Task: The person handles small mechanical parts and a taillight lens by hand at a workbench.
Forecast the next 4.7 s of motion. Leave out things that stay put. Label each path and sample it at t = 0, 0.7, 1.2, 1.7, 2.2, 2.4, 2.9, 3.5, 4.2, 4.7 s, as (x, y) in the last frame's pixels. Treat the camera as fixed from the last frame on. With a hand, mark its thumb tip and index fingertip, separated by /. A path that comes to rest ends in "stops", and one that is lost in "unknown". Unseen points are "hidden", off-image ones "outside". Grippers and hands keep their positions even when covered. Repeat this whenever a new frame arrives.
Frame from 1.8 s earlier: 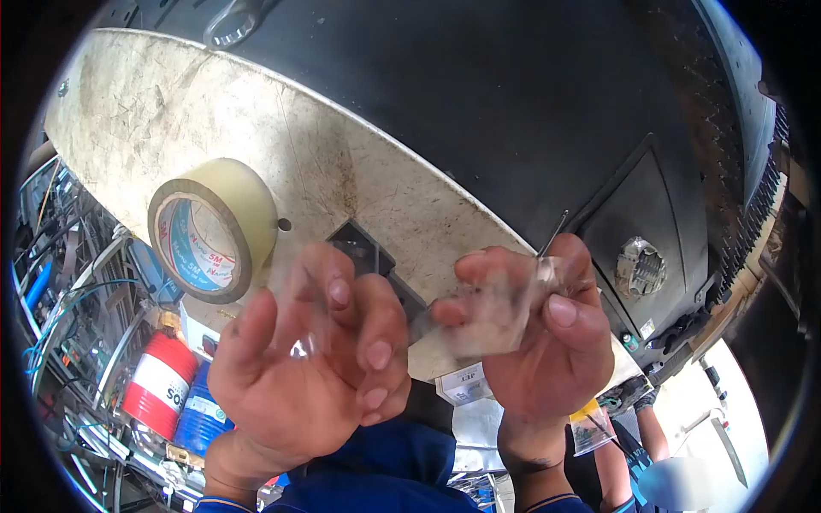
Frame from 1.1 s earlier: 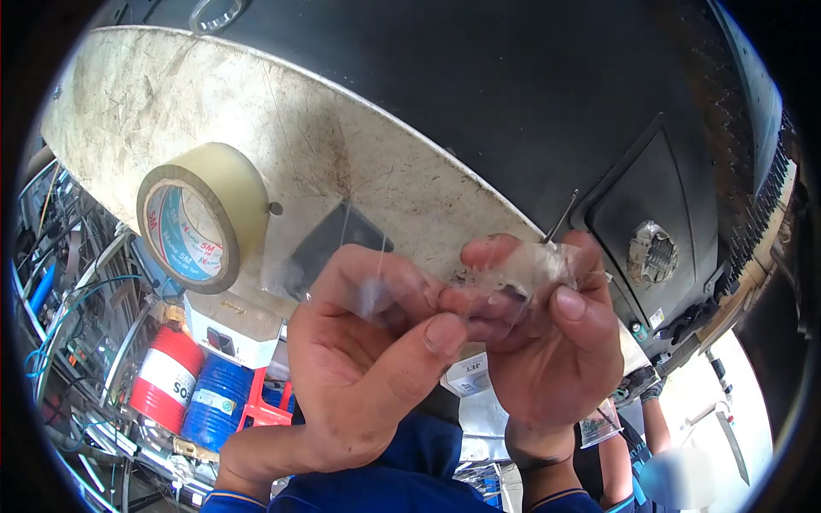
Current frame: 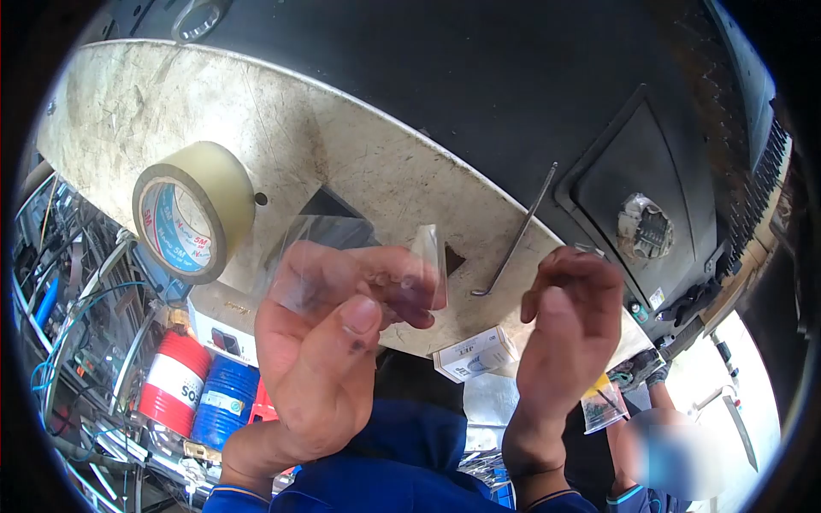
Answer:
right hand: (548, 300)/(562, 260) (566, 396)/(560, 369) unknown

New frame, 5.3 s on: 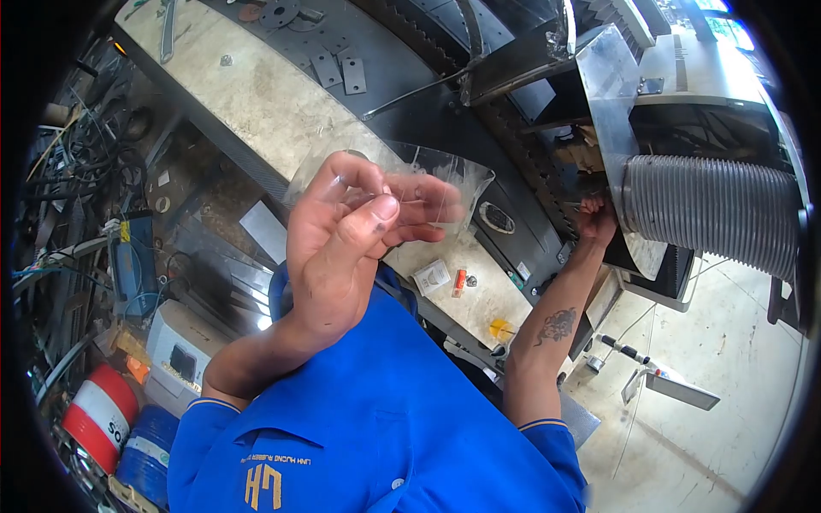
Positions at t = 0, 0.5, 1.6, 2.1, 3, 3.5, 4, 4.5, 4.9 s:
strip of clear adhesive tape: (393, 182) (376, 181) (385, 151) (458, 153) (537, 153) (546, 150) stops
left hand: (376, 200)/(384, 192) (364, 198)/(371, 188) (375, 158)/(378, 156) (459, 156)/(461, 157) (530, 146)/(533, 151) (537, 141)/(541, 145) stops
right hand: (607, 193)/(606, 197) (603, 191)/(601, 190) (573, 201)/(574, 197) (454, 240)/(456, 239) (545, 164)/(541, 162) (555, 165)/(552, 162) stops

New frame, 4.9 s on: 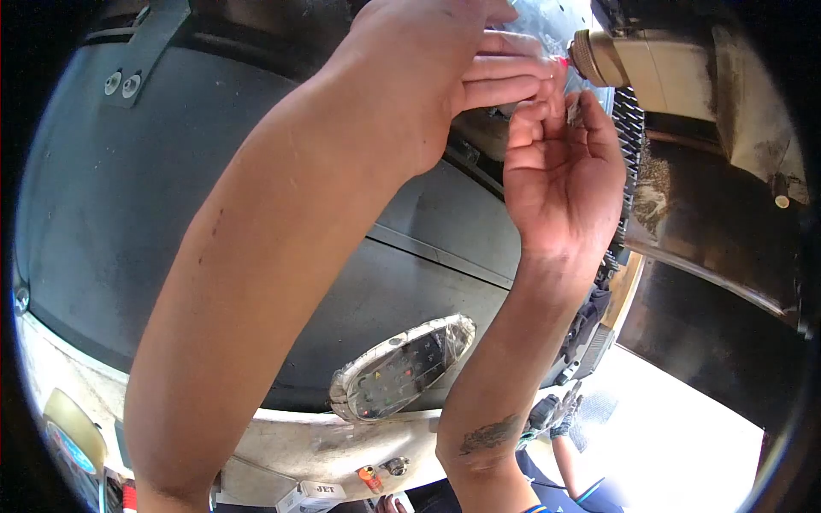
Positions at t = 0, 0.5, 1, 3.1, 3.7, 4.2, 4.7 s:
strip of clear adhesive tape: (549, 49) (551, 40) (537, 36) hidden hidden hidden (535, 30)
plastic-wrapped remote control: (403, 368) (403, 368) (403, 368) hidden hidden (470, 359) (462, 379)
left hand: outside/(498, 23) outside/(492, 19) outside/(461, 13) unknown
right hand: (594, 104)/(576, 90) (615, 110)/(586, 86) (641, 126)/(561, 70) unknown

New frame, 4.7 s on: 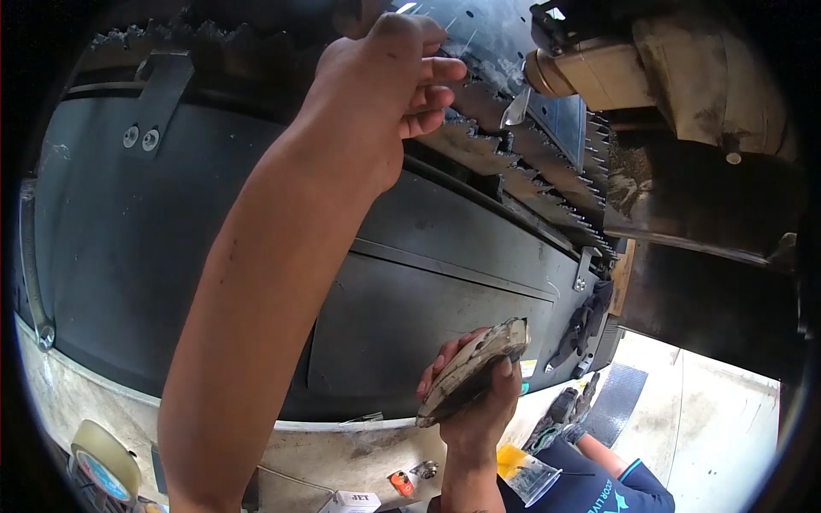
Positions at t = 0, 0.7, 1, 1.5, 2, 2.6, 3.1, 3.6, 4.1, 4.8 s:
strip of clear adhesive tape: (490, 62) (484, 62) (489, 66) (488, 69) (470, 89) (470, 98) (472, 116) (163, 358) outside hidden
plastic-wrapped remote control: (475, 372) (393, 381) stops
left hand: (432, 36)/(442, 52) (430, 41)/(441, 52) (425, 39)/(436, 50) (416, 43)/(429, 52) (419, 55)/(424, 63) (421, 73)/(419, 78) (405, 73)/(407, 81) (122, 412)/(144, 418) unknown
right hand: (510, 356)/(469, 341) (393, 384)/(397, 349) (538, 133)/(494, 132) (544, 120)/(532, 128) (528, 133)/(525, 145) (521, 146)/(519, 142) (511, 143)/(508, 140) (312, 358)/(306, 348) outside unknown

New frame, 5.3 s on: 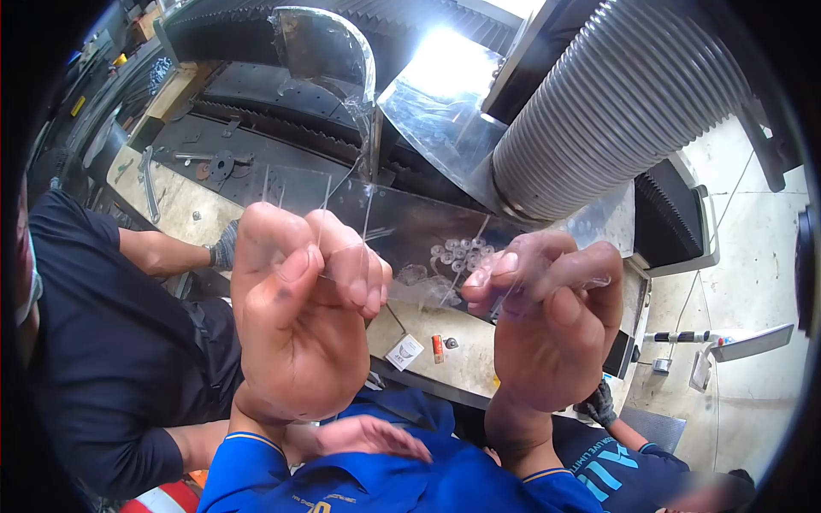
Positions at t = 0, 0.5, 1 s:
strip of clear adhesive tape: (423, 241) (395, 253) (345, 304)
left hand: (294, 258)/(301, 258) (265, 271)/(281, 278) (248, 320)/(268, 328)
right hand: (566, 293)/(553, 278) (550, 293)/(519, 300) (453, 304)/(442, 314)

